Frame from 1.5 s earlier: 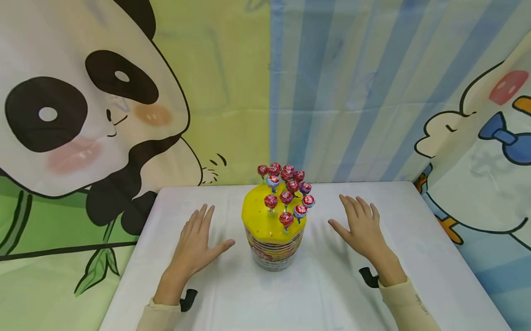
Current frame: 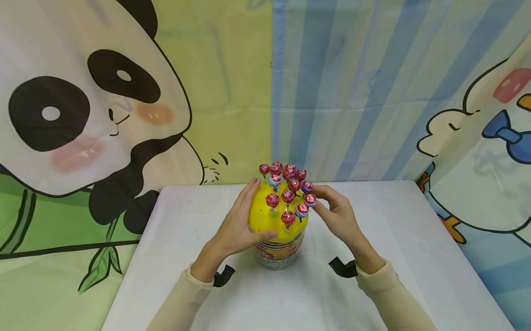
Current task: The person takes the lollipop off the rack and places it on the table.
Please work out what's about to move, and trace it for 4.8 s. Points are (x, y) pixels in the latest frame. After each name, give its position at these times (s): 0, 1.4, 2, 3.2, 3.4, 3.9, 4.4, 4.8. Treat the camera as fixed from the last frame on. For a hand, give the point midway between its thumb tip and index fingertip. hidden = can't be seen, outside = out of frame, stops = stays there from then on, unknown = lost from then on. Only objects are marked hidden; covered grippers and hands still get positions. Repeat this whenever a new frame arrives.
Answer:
purple lollipop: (307, 187) (323, 179) (327, 185) (315, 196) stops
right hand: (307, 197) (319, 190) (325, 194) (316, 205) (316, 205) (318, 200) (320, 196) (315, 205)

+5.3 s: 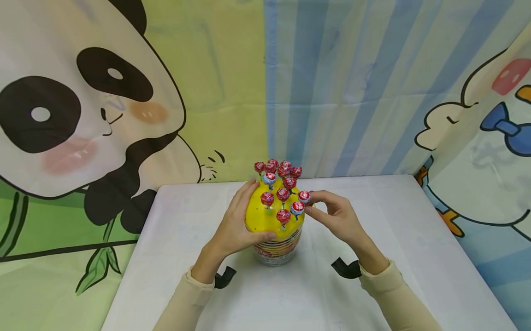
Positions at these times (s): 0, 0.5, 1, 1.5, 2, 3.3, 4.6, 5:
blue and red lollipop: (304, 197) (305, 197) (309, 191) (319, 183) (324, 183) (319, 193) stops
right hand: (303, 207) (302, 209) (303, 203) (315, 196) (323, 193) (321, 200) (316, 187) (308, 185)

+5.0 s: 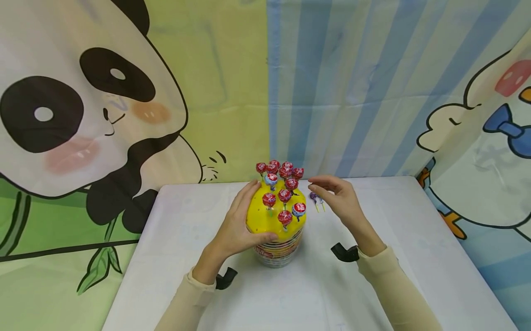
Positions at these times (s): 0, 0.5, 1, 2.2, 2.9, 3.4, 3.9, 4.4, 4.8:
red lollipop: (298, 173) (298, 173) (298, 173) (327, 171) (333, 186) (329, 191) stops
right hand: (310, 186) (297, 185) (296, 184) (325, 183) (333, 195) (331, 199) (329, 201) (330, 199) (326, 192)

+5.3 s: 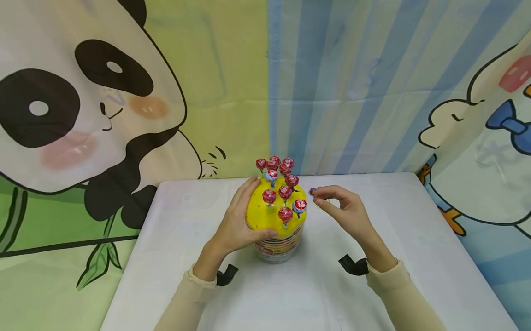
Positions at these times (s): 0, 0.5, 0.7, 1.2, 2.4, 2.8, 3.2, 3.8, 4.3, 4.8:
blue and red lollipop: (300, 206) (300, 206) (300, 207) (300, 206) (333, 172) (338, 180) (337, 186) stops
right hand: (315, 199) (303, 215) (300, 217) (297, 218) (332, 184) (338, 189) (337, 195) stops

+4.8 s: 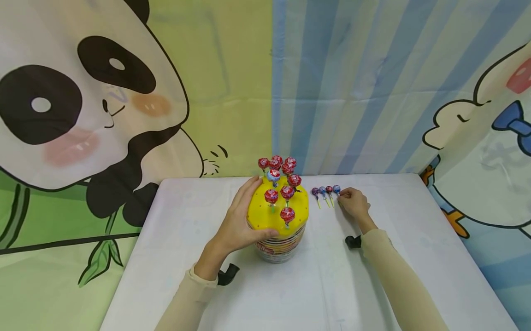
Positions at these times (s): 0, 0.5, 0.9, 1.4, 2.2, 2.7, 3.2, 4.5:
dark red lollipop: (295, 180) (295, 180) (295, 180) (295, 180) (294, 181) (304, 175) (336, 169) (343, 188)
right hand: (339, 197) (338, 196) (333, 188) (311, 186) (293, 193) (300, 188) (332, 183) (346, 195)

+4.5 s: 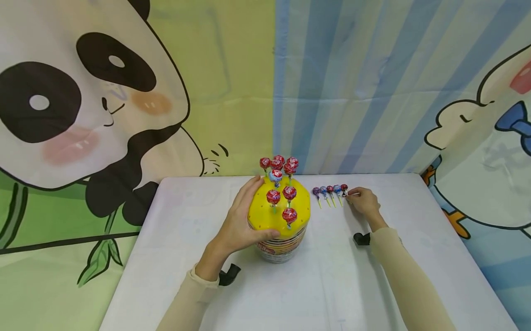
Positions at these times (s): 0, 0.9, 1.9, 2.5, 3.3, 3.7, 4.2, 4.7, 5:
red lollipop: (292, 162) (292, 162) (292, 162) (298, 154) (338, 161) (353, 171) (355, 183) (352, 186) (351, 187)
right hand: (348, 195) (334, 178) (289, 173) (294, 166) (335, 172) (352, 181) (356, 192) stops

